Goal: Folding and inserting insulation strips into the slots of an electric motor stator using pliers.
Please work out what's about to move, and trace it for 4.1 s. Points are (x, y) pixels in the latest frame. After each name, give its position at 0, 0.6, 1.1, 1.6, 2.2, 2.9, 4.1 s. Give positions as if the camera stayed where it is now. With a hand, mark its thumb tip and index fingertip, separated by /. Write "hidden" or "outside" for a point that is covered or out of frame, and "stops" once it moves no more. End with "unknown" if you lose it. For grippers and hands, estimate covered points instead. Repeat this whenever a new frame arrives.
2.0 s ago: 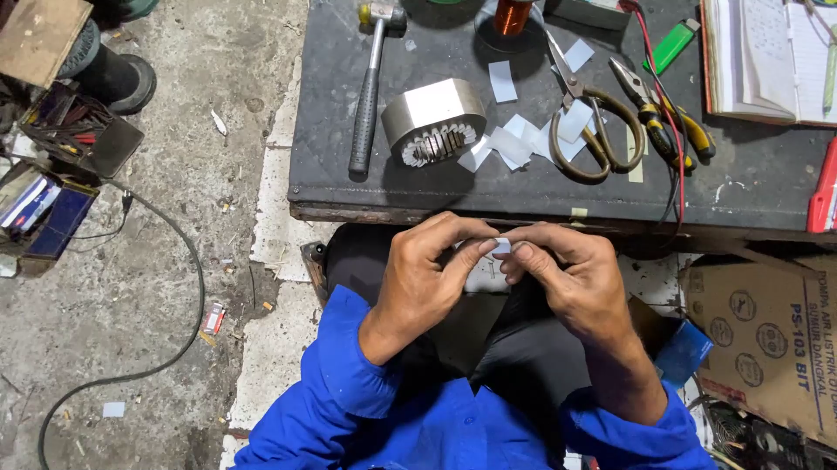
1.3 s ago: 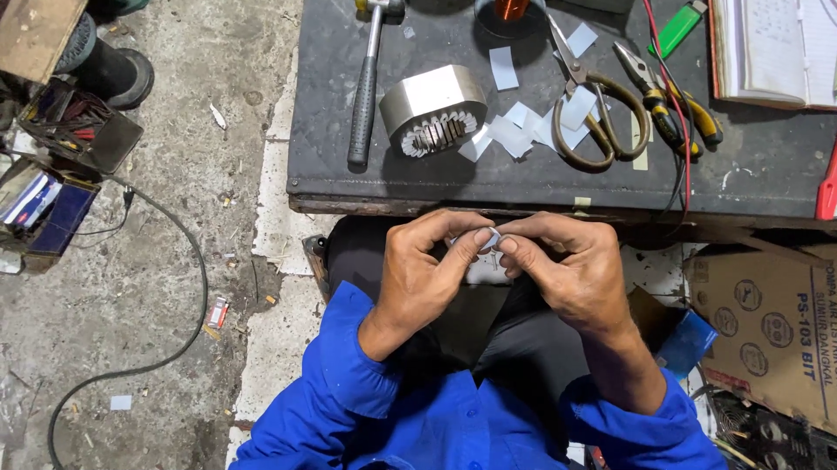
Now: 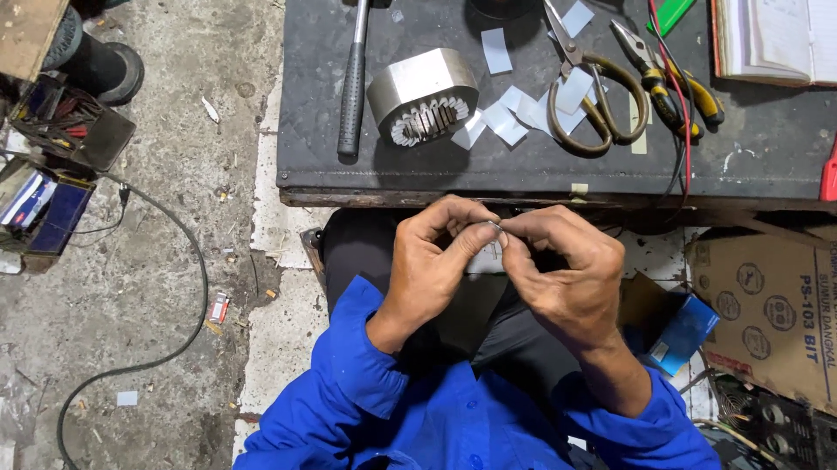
small pale blue insulation strip: (496, 226) (500, 227) (501, 231) (503, 247) (479, 243) (501, 236) (487, 237)
left hand: (497, 225)/(497, 219) (491, 219)/(489, 213) (494, 225)/(493, 222) (500, 246)/(500, 239) (510, 270)/(491, 198) (490, 227)/(499, 223) (486, 216)/(492, 217)
right hand: (507, 228)/(498, 220) (506, 228)/(499, 218) (504, 237)/(505, 222) (503, 246)/(506, 240) (484, 254)/(480, 244) (514, 236)/(501, 235) (498, 237)/(492, 226)

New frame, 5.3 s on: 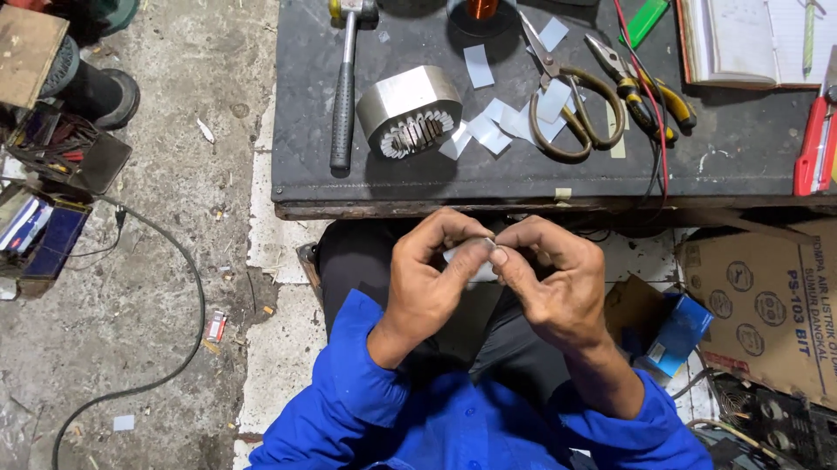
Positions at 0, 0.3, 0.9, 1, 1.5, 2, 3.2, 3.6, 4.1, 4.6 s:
small pale blue insulation strip: (490, 243) (470, 235) (436, 232) (432, 230) (399, 220) (391, 216) (422, 226) (432, 226) stops
yellow and black long-nose pliers: (636, 87) (636, 87) (634, 80) (632, 78) (632, 89) (695, 93) (510, 237) (510, 240) (513, 244) (509, 250)
left hand: (487, 239)/(487, 237) (477, 231)/(478, 225) (459, 235)/(457, 222) (455, 232)/(455, 223) (424, 218)/(423, 211) (411, 213)/(415, 204) (446, 225)/(446, 223) (452, 228)/(454, 214) (458, 228)/(460, 225) (461, 230)/(462, 234)
right hand: (494, 249)/(487, 247) (514, 225)/(501, 209) (633, 103)/(650, 77) (627, 90)/(650, 65) (609, 102)/(657, 80) (738, 67)/(705, 56) (539, 225)/(507, 197) (536, 241)/(512, 227) (532, 242)/(511, 229) (524, 246)/(504, 242)

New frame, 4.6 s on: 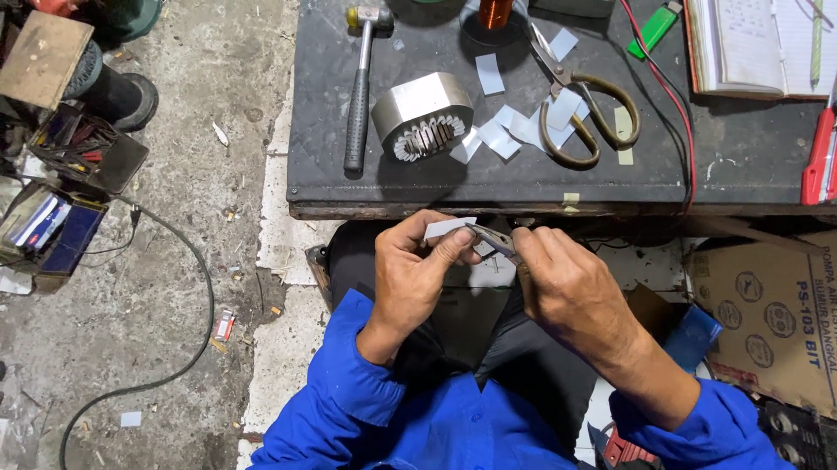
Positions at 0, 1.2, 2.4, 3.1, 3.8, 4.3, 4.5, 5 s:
small pale blue insulation strip: (449, 226) (457, 223) (502, 237) (462, 219) stops
yellow and black long-nose pliers: (518, 251) (505, 261) (574, 229) (551, 239) (546, 241) (536, 248) (543, 245) (535, 248)
left hand: (471, 230)/(471, 235) (484, 221)/(488, 225) (495, 226)/(498, 219) (488, 226)/(490, 223) (486, 228)/(492, 225) (483, 228)/(489, 230) (489, 230)/(494, 228) (481, 228)/(486, 231)
right hand: (531, 248)/(513, 244) (487, 262)/(491, 253) (527, 237)/(543, 210) (533, 243)/(531, 212) (565, 238)/(554, 221) (565, 258)/(554, 263) (567, 254)/(548, 237) (558, 262)/(540, 242)

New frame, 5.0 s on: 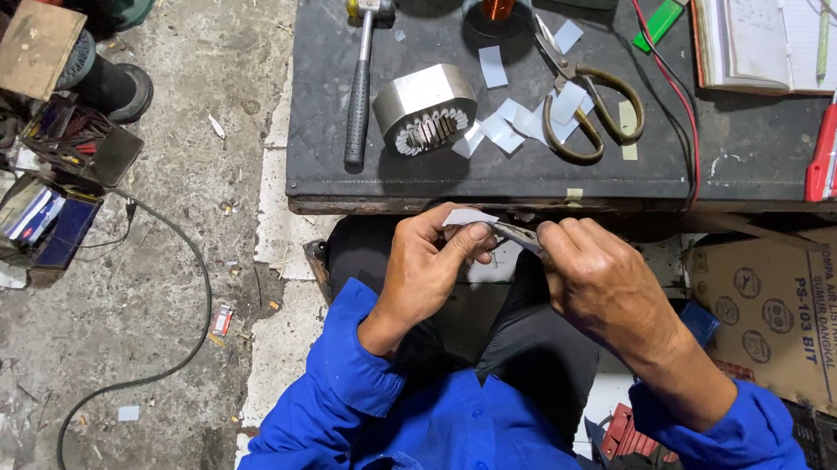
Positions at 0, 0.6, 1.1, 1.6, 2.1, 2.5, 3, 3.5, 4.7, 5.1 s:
small pale blue insulation strip: (469, 217) (479, 216) (475, 222) (483, 223) (478, 226) (482, 210) (472, 198) (459, 196) hidden (478, 231)
yellow and black long-nose pliers: (539, 244) (549, 246) (540, 253) (547, 253) (534, 260) (536, 250) (518, 251) (520, 253) (638, 117) (638, 117)
left hand: (485, 223)/(490, 226) (496, 227)/(495, 233) (491, 234)/(493, 240) (498, 238)/(497, 244) (490, 239)/(481, 246) (485, 217)/(484, 238) (479, 201)/(493, 212) (468, 205)/(480, 212) (479, 232)/(480, 218) (477, 234)/(474, 226)
right hand: (561, 258)/(544, 238) (568, 256)/(547, 232) (559, 256)/(542, 241) (563, 261)/(544, 241) (551, 267)/(536, 251) (553, 263)/(538, 243) (512, 248)/(514, 241) (498, 255)/(506, 242) (493, 225)/(488, 231) (480, 227)/(475, 220)

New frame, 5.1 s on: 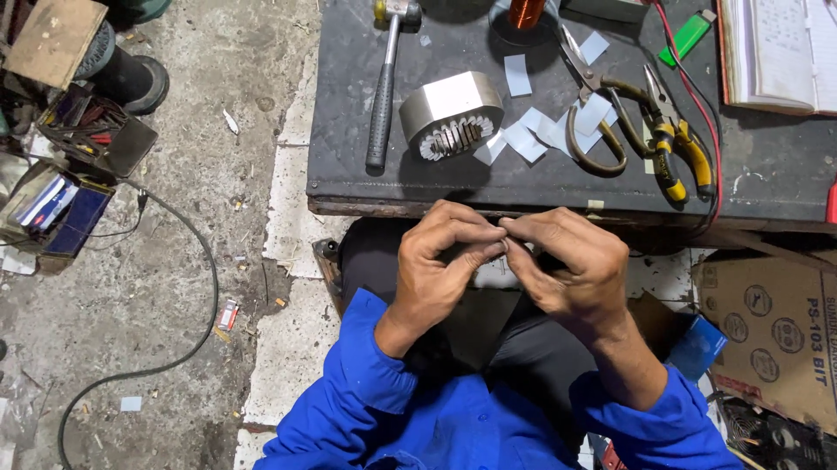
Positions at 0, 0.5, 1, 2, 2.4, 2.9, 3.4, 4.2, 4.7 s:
small pale blue insulation strip: (504, 239) (509, 242) (505, 232) (498, 211) (489, 221) (481, 231) (485, 231) (468, 176) (446, 156)
left hand: (502, 242)/(500, 234) (499, 234)/(504, 231) (492, 234)/(493, 229) (508, 231)/(489, 216) (493, 230)/(478, 222) (483, 234)/(465, 233) (488, 244)/(475, 225) (452, 112)/(430, 88) (429, 113)/(413, 88)
right hand: (505, 235)/(500, 228) (510, 231)/(502, 238) (487, 255)/(502, 214) (493, 230)/(499, 214) (488, 242)/(487, 231) (479, 246)/(485, 216) (477, 247)/(482, 215) (471, 182)/(469, 173) (448, 160)/(449, 157)

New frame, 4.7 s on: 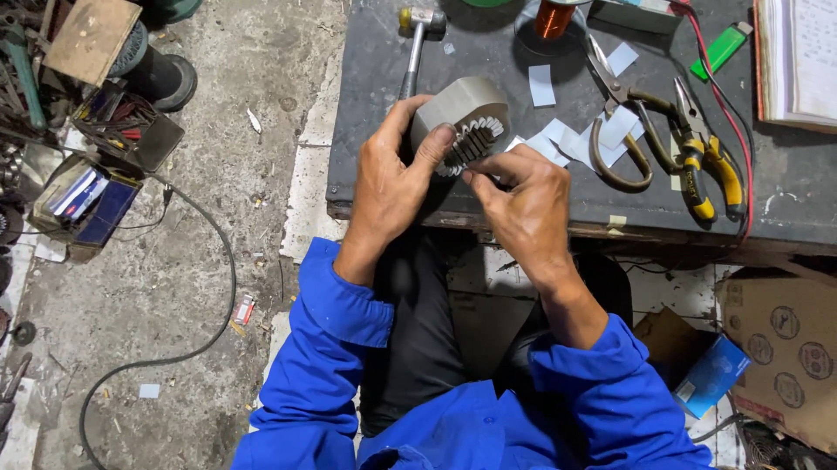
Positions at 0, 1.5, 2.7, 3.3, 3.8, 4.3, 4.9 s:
steel motor stator: (462, 124) (464, 131) (469, 134) (475, 133) stops
left hand: (451, 127)/(436, 100) (459, 143)/(444, 107) (467, 143)/(454, 102) (471, 140)/(463, 105) (466, 153)/(459, 125) (467, 158)/(459, 129) (462, 161)/(452, 133)
right hand: (468, 173)/(468, 169) (465, 184)/(468, 192) (465, 181)/(471, 188) (472, 178)/(487, 187) (474, 178)/(480, 184) stops

